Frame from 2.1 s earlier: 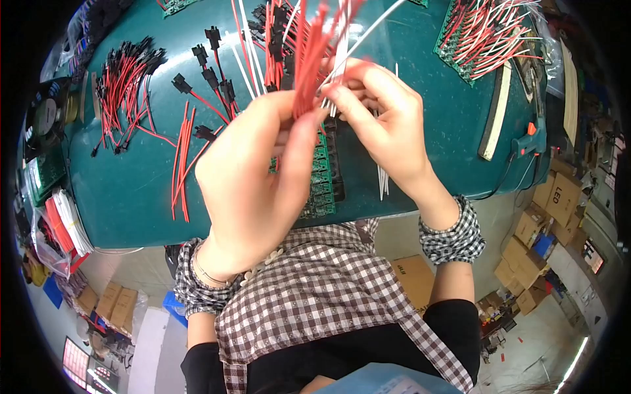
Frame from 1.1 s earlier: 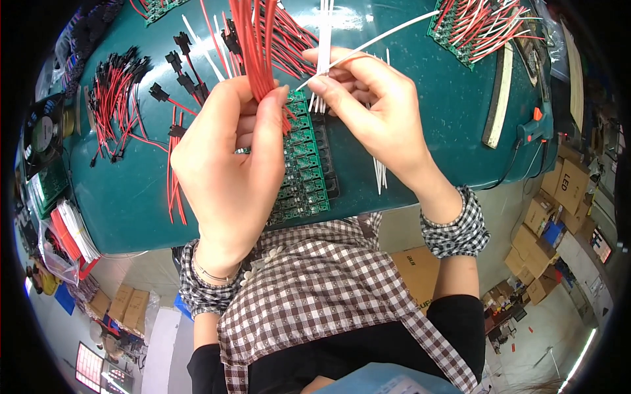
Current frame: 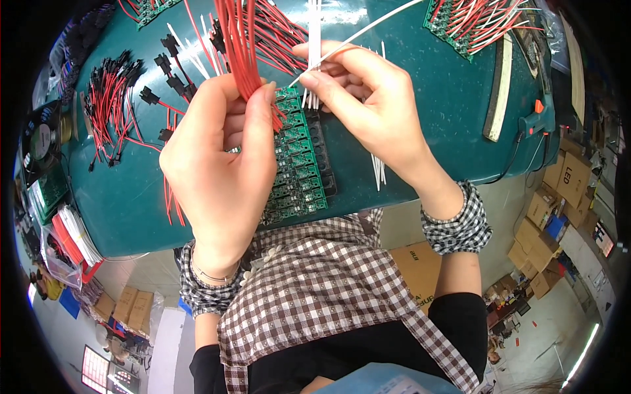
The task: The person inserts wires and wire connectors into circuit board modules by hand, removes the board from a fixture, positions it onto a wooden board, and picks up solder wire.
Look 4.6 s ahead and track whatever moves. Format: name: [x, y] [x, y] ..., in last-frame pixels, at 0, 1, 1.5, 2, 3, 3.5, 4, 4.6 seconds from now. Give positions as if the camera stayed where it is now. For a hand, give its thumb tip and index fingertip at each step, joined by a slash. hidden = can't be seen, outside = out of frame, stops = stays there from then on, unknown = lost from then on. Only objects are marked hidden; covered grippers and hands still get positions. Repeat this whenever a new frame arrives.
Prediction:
bundle of red wires: [244, 55] [257, 68] [261, 65] [260, 67] [290, 59] [264, 75] [265, 73] [278, 65]
small bundle of white wires: [314, 49] [369, 51] [367, 47] [363, 47] [392, 72] [376, 64] [360, 61] [329, 59]
left hand: [264, 92]/[258, 87] [277, 113]/[263, 108] [280, 107]/[265, 102] [278, 107]/[263, 102] [289, 104]/[277, 96] [287, 119]/[271, 116] [283, 115]/[269, 110] [286, 108]/[280, 99]
right hand: [308, 78]/[305, 57] [319, 88]/[328, 80] [316, 88]/[327, 78] [314, 88]/[325, 78] [321, 107]/[336, 94] [318, 103]/[332, 92] [314, 103]/[324, 89] [318, 103]/[326, 81]

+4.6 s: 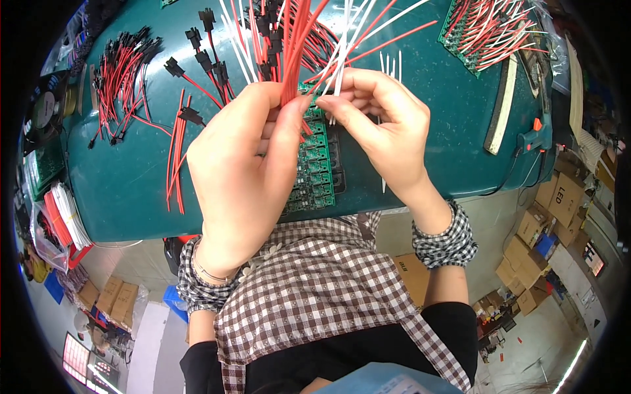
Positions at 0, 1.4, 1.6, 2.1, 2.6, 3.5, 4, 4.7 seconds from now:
bundle of red wires: [293, 61] [285, 81] [285, 78] [258, 93] [255, 90] [267, 76] [280, 83] [270, 100]
small bundle of white wires: [341, 61] [389, 102] [382, 96] [360, 58] [388, 69] [401, 87] [398, 87] [396, 125]
left hand: [296, 104]/[291, 94] [290, 125]/[289, 115] [290, 119]/[289, 110] [276, 129]/[278, 123] [272, 129]/[275, 126] [290, 128]/[279, 126] [285, 126]/[284, 116] [288, 148]/[277, 143]
right hand: [326, 103]/[336, 83] [330, 117]/[342, 105] [320, 116]/[334, 104] [315, 128]/[328, 103] [332, 116]/[343, 109] [353, 119]/[366, 112] [354, 118]/[365, 115] [327, 130]/[336, 123]

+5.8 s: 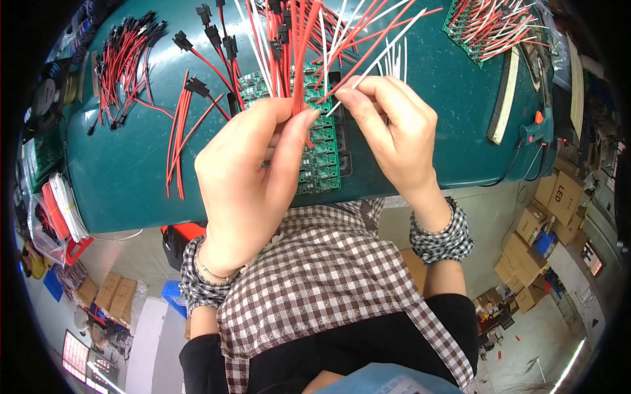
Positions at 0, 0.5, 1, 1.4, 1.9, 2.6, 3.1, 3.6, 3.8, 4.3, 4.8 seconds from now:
bundle of red wires: hidden [338, 72] [284, 89] [305, 86] [315, 83] [317, 101] [299, 101] [299, 90] [299, 91] [321, 87] [273, 89]
larger bundle of white wires: [394, 69] [394, 69] [399, 105] [408, 100] [438, 100] [458, 135] [395, 118] [427, 103] [435, 110] [435, 118] [429, 115]
right hand: [339, 97]/[352, 95] [405, 97]/[426, 97] [394, 98]/[412, 103] [410, 103]/[416, 90] [432, 89]/[425, 85] [416, 131]/[415, 124] [370, 141]/[365, 132] [401, 107]/[392, 99] [409, 107]/[400, 100] [392, 110]/[388, 97] [389, 110]/[386, 99]

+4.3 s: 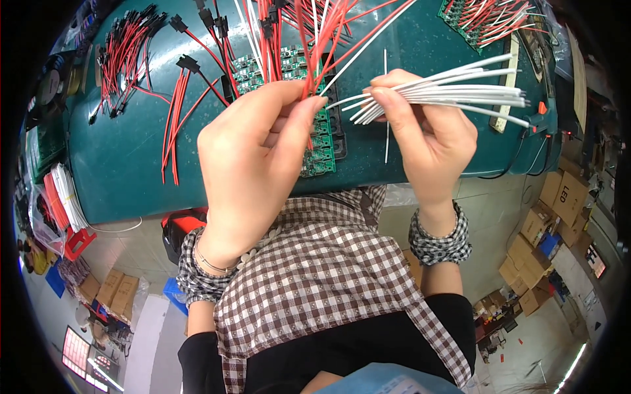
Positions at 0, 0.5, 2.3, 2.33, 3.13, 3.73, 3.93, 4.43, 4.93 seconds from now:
bundle of red wires: [314, 69] [264, 71] [246, 85] [246, 85] [276, 84] [244, 106] [234, 99] [243, 97] [280, 95]
larger bundle of white wires: [429, 93] [424, 90] [367, 89] [367, 88] [357, 87] [358, 82] [368, 93] [360, 96] [355, 101]
left hand: [311, 107]/[303, 97] [271, 105]/[266, 96] [261, 128]/[252, 124] [261, 128]/[252, 124] [266, 127]/[262, 109] [274, 144]/[262, 136] [274, 138]/[264, 135] [280, 135]/[266, 133] [291, 138]/[279, 131]
right hand: [386, 91]/[382, 79] [383, 91]/[380, 81] [324, 117]/[327, 110] [323, 117]/[327, 110] [319, 116]/[325, 108] [329, 105]/[333, 93] [325, 117]/[333, 109] [314, 119]/[326, 111] [315, 121]/[319, 111]

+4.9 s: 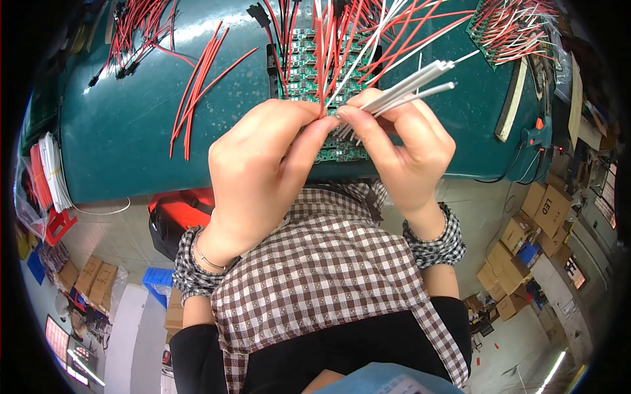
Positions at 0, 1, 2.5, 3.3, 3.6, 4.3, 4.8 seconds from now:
larger bundle of white wires: [394, 98] [430, 91] [394, 132] [395, 112] [413, 133] [391, 139] [375, 108]
single red wire: [217, 79] [203, 66] [244, 90] [334, 84] stops
single red wire: hidden hidden [195, 89] [195, 89] [195, 89] [154, 69] [198, 147]
left hand: [325, 125]/[315, 116] [198, 77]/[194, 79] [300, 138]/[287, 132] [329, 133]/[321, 124] [225, 90]/[209, 82] [183, 103]/[170, 87] [272, 149]/[261, 141]
right hand: [350, 111]/[358, 101] [418, 103]/[393, 98] [345, 130]/[357, 119] [352, 131]/[366, 112] [347, 143]/[365, 133] [337, 145]/[355, 136] [343, 138]/[361, 116]

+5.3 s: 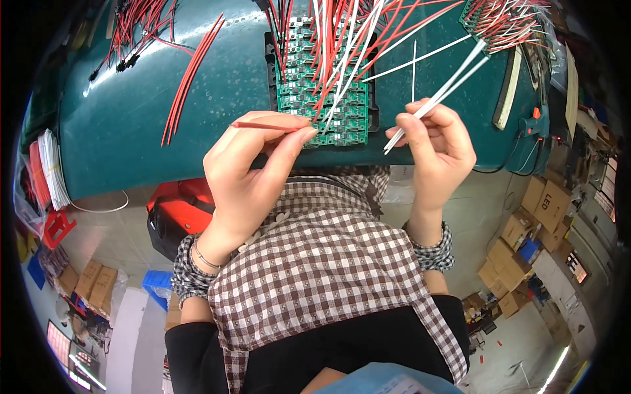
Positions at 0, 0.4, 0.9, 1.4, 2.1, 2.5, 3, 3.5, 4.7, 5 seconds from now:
larger bundle of white wires: [434, 99] [447, 90] [429, 99] [429, 92] stops
single red wire: [271, 126] [327, 88] [371, 88] stops
red-black wire with black connector: hidden hidden hidden outside outside outside [201, 85] [261, 116] [259, 78] [254, 73]
red-black wire with black connector: hidden hidden hidden hidden outside [481, 4] [380, 117] [358, 143] [381, 135] [380, 136]
left hand: [306, 133]/[296, 129] [324, 134]/[316, 127] [209, 40]/[192, 29] outside outside outside [183, 85]/[181, 83] [286, 143]/[278, 125] [282, 102]/[274, 102] [283, 100]/[274, 101]
right hand: [401, 117]/[410, 105] [423, 102]/[430, 98] [430, 111]/[437, 107] outside outside [485, 9]/[476, 2] [331, 145]/[349, 114] [315, 161]/[328, 150] [344, 138]/[372, 154] [344, 137]/[371, 153]

